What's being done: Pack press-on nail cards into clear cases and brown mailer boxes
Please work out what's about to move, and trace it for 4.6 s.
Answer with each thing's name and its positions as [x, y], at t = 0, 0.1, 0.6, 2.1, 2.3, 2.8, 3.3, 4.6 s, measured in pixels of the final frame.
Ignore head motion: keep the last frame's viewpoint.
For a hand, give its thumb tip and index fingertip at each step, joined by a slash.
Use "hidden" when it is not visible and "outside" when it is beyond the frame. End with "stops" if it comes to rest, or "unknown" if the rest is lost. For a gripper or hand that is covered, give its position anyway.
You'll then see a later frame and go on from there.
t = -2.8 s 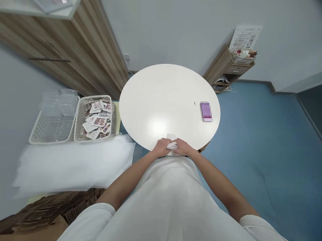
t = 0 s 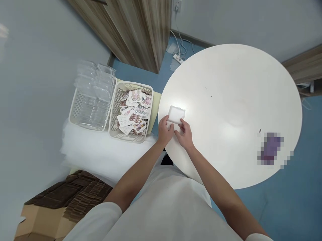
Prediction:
brown cardboard mailer box: [44, 225] [44, 225] [44, 225] [72, 210] [67, 217] [56, 236] [97, 204] [215, 148]
left hand: [171, 125]/[169, 116] [172, 126]/[167, 116] [179, 159]/[177, 152] outside/[91, 232] outside/[94, 232] outside outside/[115, 232] [199, 164]/[195, 152]
right hand: [175, 131]/[181, 119] [175, 132]/[182, 119] [192, 167]/[191, 154] [76, 228]/[73, 219] outside/[66, 239] outside [124, 223]/[117, 207] [233, 171]/[230, 163]

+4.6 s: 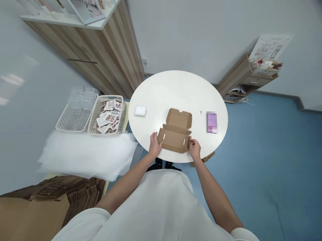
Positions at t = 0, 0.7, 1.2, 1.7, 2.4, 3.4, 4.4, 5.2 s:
brown cardboard mailer box: [176, 132] [176, 132] [174, 126] [172, 125] [171, 134] [168, 136] [168, 136] [173, 131]
left hand: [162, 143]/[158, 134] [161, 149]/[166, 150] [167, 143]/[172, 134] [171, 145]/[170, 126] [161, 147]/[153, 133] [156, 142]/[154, 137] [154, 144]/[155, 140] [167, 149]/[165, 129]
right hand: [191, 144]/[190, 141] [194, 135]/[196, 132] [185, 124]/[187, 119] [183, 124]/[180, 124] [176, 152]/[176, 134] [166, 155]/[172, 135] [167, 156]/[172, 134] [185, 143]/[194, 135]

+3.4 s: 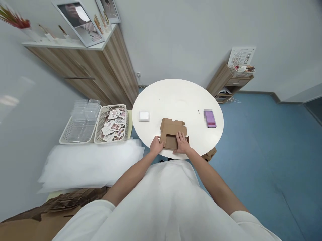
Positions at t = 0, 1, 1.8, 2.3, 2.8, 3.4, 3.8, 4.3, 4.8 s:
brown cardboard mailer box: [173, 135] [172, 135] [177, 130] [176, 131] [176, 133] [181, 127] [186, 120] [186, 120] [187, 117]
left hand: [163, 142]/[160, 138] [161, 144]/[161, 141] [175, 146]/[169, 129] [175, 148]/[168, 130] [168, 145]/[164, 139] [174, 139]/[172, 134] [182, 133]/[177, 126] [183, 135]/[175, 126] [142, 123]/[136, 121]
right hand: [174, 153]/[176, 133] [175, 153]/[177, 132] [190, 138]/[196, 130] [186, 139]/[187, 135] [185, 142]/[188, 138] [191, 139]/[192, 137] [194, 131]/[196, 128] [194, 131]/[200, 127] [165, 127]/[166, 121]

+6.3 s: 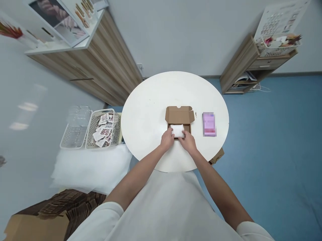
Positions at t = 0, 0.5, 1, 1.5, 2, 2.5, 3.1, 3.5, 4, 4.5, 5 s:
small case wrapped in white foam: [177, 131] [175, 135] [172, 139] [172, 139] [172, 139] [172, 139] [172, 139] hidden hidden hidden hidden
brown cardboard mailer box: [179, 121] [179, 121] [178, 126] [172, 132] [169, 132] [170, 135] [168, 142] [169, 144] [168, 145] [169, 146] [166, 146]
left hand: [172, 135]/[174, 131] [172, 141]/[174, 136] [167, 126]/[160, 121] [157, 127]/[162, 130] [150, 126]/[158, 128] [148, 128]/[159, 129] [152, 135]/[157, 137] [157, 145]/[158, 139] [163, 159]/[161, 148] [158, 161]/[156, 146] [151, 149]/[154, 141]
right hand: [180, 138]/[182, 131] [177, 146]/[178, 136] [192, 123]/[194, 121] [182, 131]/[180, 134] [181, 137]/[178, 131] [183, 140]/[179, 134] [186, 140]/[182, 136] [182, 150]/[181, 143] [174, 155]/[177, 149] [174, 161]/[182, 149] [177, 154]/[177, 147]

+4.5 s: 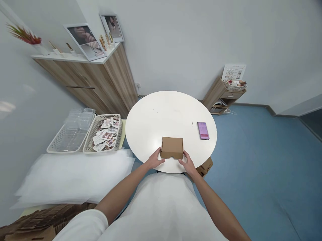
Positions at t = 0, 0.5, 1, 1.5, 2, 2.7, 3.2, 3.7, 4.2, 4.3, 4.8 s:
brown cardboard mailer box: [172, 148] [171, 147] [171, 147] [171, 146] [170, 146] [179, 149] [182, 152] [222, 170] [219, 157] [219, 157] hidden
left hand: [164, 161]/[162, 148] [159, 148]/[161, 142] [161, 147]/[162, 141] [160, 144]/[160, 140] [159, 146]/[159, 141] [172, 153]/[167, 147] [180, 156]/[174, 146] [225, 173]/[218, 162] [219, 175]/[212, 167] [215, 176]/[207, 169] [185, 168]/[180, 162]
right hand: [180, 159]/[184, 150] [184, 150]/[182, 146] [184, 143]/[181, 147] [183, 145]/[181, 143] [181, 147]/[180, 143] [189, 157]/[194, 150] [191, 159]/[193, 150] [233, 177]/[235, 173] [227, 180]/[228, 175] [223, 182]/[223, 176] [199, 173]/[197, 169]

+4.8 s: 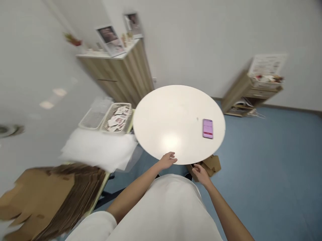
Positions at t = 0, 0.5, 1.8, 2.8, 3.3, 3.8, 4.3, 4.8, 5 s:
press-on nail card: hidden hidden [117, 124] [113, 125] [111, 135] [123, 150] [147, 145] [163, 140] [166, 139]
left hand: [177, 160]/[175, 154] [125, 158]/[126, 154] [114, 125]/[115, 124] unknown
right hand: [193, 169]/[193, 165] [138, 155]/[139, 151] [118, 128]/[117, 125] [116, 127]/[116, 124] [113, 135]/[114, 132] [122, 149]/[126, 140] [153, 145]/[155, 141] [168, 136]/[168, 134] [171, 135]/[171, 133]

